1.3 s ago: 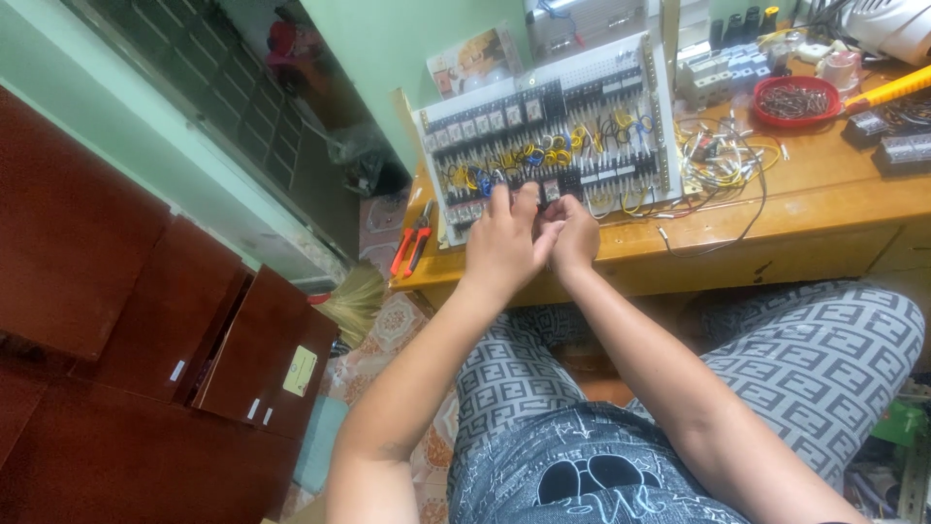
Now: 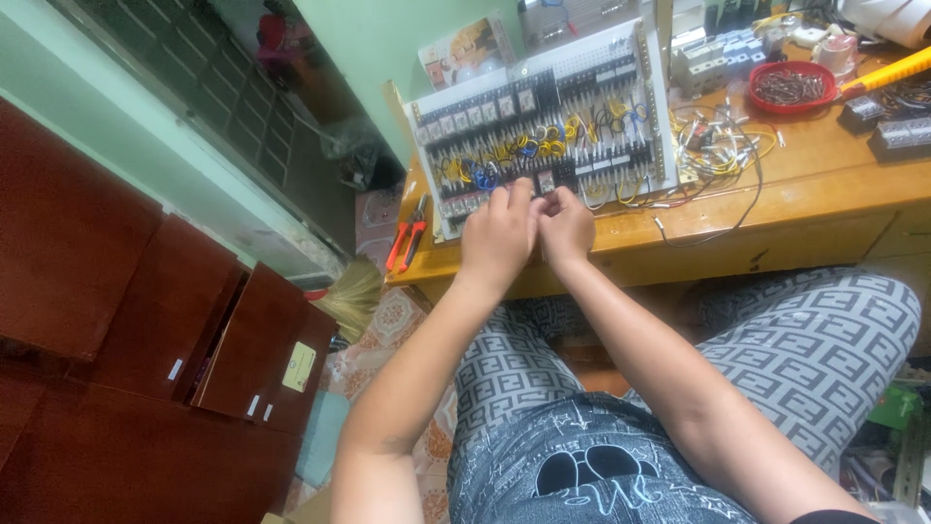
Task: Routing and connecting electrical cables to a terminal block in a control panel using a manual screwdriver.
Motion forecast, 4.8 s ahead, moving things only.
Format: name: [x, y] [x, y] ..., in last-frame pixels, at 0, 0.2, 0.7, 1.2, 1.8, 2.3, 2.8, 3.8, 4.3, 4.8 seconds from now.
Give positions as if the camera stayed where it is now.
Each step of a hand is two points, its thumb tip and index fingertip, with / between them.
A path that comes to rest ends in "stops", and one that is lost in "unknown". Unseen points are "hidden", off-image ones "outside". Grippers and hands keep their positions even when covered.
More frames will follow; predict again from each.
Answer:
orange and purple screwdriver: hidden hidden hidden hidden [482, 275] [519, 355] stops
left hand: [538, 206]/[531, 180] [524, 213]/[542, 177] [534, 219]/[536, 179] [534, 215]/[534, 194] [466, 292]/[468, 282] [501, 352]/[505, 347] [508, 355]/[513, 351] stops
right hand: [537, 207]/[541, 208] [539, 211]/[540, 209] [540, 212]/[540, 210] [538, 212]/[540, 210] [537, 217]/[539, 215] [535, 211]/[540, 206] [562, 199]/[563, 197] [753, 91]/[760, 67] [721, 135]/[717, 128] [738, 164]/[735, 162]

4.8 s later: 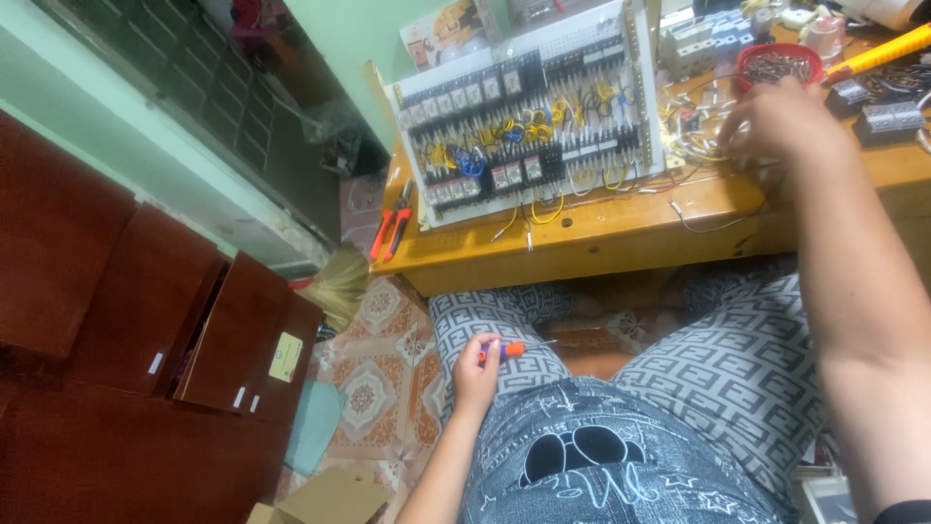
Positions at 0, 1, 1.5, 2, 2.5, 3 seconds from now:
orange and purple screwdriver: [512, 349] [528, 351] [522, 327] [517, 330] [524, 277] [496, 197]
short yellow wire with white ends: hidden [555, 269] [542, 318] [541, 335] [539, 273] [537, 215]
left hand: [494, 343]/[501, 340] [521, 319]/[524, 297] [560, 314]/[552, 303] [544, 310]/[539, 306] [555, 275]/[546, 264] [490, 191]/[484, 179]
right hand: [725, 151]/[722, 149] [576, 283]/[575, 276] [549, 342]/[550, 334] [544, 351]/[545, 341] [538, 257]/[537, 248] [540, 209]/[539, 192]

